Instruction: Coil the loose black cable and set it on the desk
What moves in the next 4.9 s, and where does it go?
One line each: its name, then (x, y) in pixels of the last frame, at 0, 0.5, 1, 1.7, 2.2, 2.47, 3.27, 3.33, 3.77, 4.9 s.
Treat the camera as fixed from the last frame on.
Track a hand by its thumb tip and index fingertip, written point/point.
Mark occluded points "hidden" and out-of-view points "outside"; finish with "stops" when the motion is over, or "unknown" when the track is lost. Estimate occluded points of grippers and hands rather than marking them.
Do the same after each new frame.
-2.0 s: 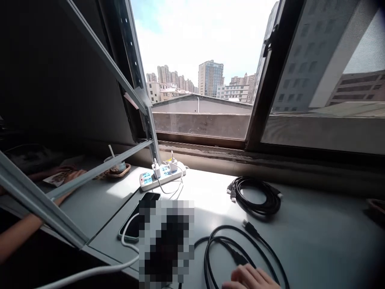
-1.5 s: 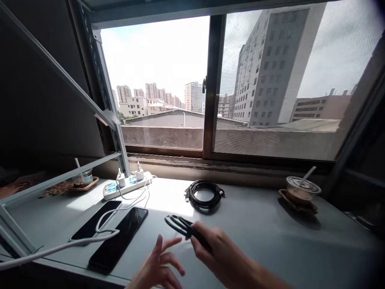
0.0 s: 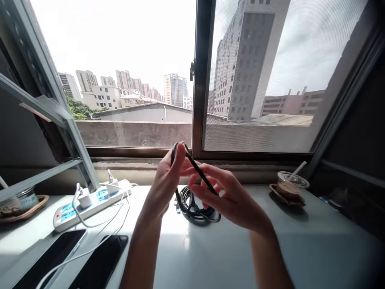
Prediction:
loose black HDMI cable: (194, 167) (171, 189) (173, 193) (196, 203) (202, 206) (191, 168) (198, 193) (199, 193) (199, 194) (184, 162)
left hand: (189, 143)/(188, 144) (166, 152)/(182, 142) (157, 181)/(173, 156) (174, 156)/(178, 159) (187, 157)/(170, 172) (157, 147)/(142, 169) (133, 142)/(135, 157) (133, 141)/(132, 158) (147, 139)/(145, 160) (198, 165)/(192, 192)
right hand: (197, 186)/(188, 173) (183, 178)/(186, 188) (212, 159)/(213, 173) (192, 210)/(185, 207) (198, 204)/(202, 211) (238, 148)/(236, 157) (263, 139)/(262, 147) (262, 139)/(258, 146) unknown

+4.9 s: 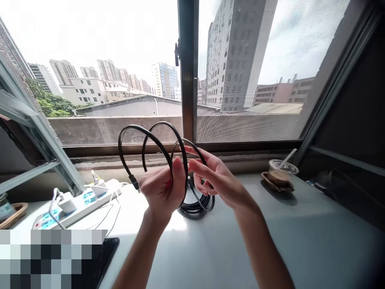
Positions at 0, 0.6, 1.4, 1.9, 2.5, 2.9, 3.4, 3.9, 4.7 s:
loose black HDMI cable: (171, 159) (199, 156) (191, 174) (181, 172) (188, 164) (190, 160) (170, 144) (173, 150) (180, 155)
left hand: (181, 163)/(178, 192) (214, 183)/(195, 206) (125, 142)/(148, 175) (121, 153)/(145, 192) unknown
right hand: (189, 161)/(180, 149) (210, 149)/(214, 148) (232, 135)/(223, 139) (205, 144)/(200, 144) (230, 134)/(227, 154) (203, 148)/(198, 138) (201, 147)/(193, 142) (233, 132)/(228, 123) (187, 150)/(180, 151)

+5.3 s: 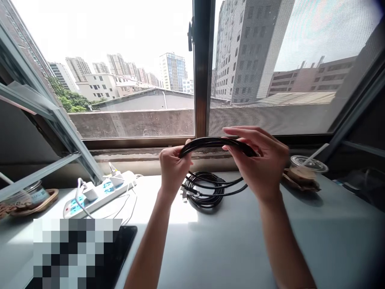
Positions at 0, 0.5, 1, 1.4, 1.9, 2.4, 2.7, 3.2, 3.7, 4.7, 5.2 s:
loose black HDMI cable: (214, 157) (214, 157) (220, 138) (213, 141) (212, 146) (212, 149) (212, 148) (211, 156) (207, 163) (209, 159) (205, 175)
left hand: (191, 146)/(192, 163) (191, 143)/(187, 160) (218, 160)/(226, 179) (191, 150)/(188, 152) (186, 155)/(182, 157) (184, 134)/(182, 158) (185, 141)/(186, 156) (191, 139)/(195, 136) (204, 146)/(200, 162) (197, 153)/(194, 159) (193, 168)/(186, 165)
right hand: (228, 142)/(220, 133) (229, 138)/(224, 136) (237, 142)/(235, 133) (226, 134)/(228, 124) (225, 136)/(234, 114) (232, 132)/(231, 125) (226, 134)/(227, 125) (216, 140)/(214, 138) (211, 146)/(215, 149) (221, 136)/(219, 131) (216, 170)/(215, 164)

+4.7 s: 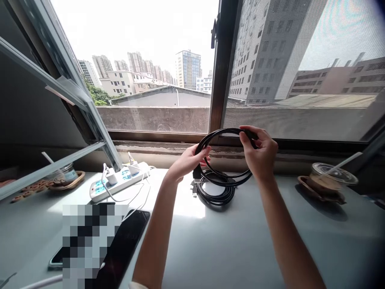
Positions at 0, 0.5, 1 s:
loose black HDMI cable: (225, 156) (216, 172) (218, 184)
left hand: (213, 148)/(210, 155) (205, 164)/(198, 161) unknown
right hand: (239, 134)/(237, 129) (228, 168)/(227, 163) (226, 174)/(229, 171)

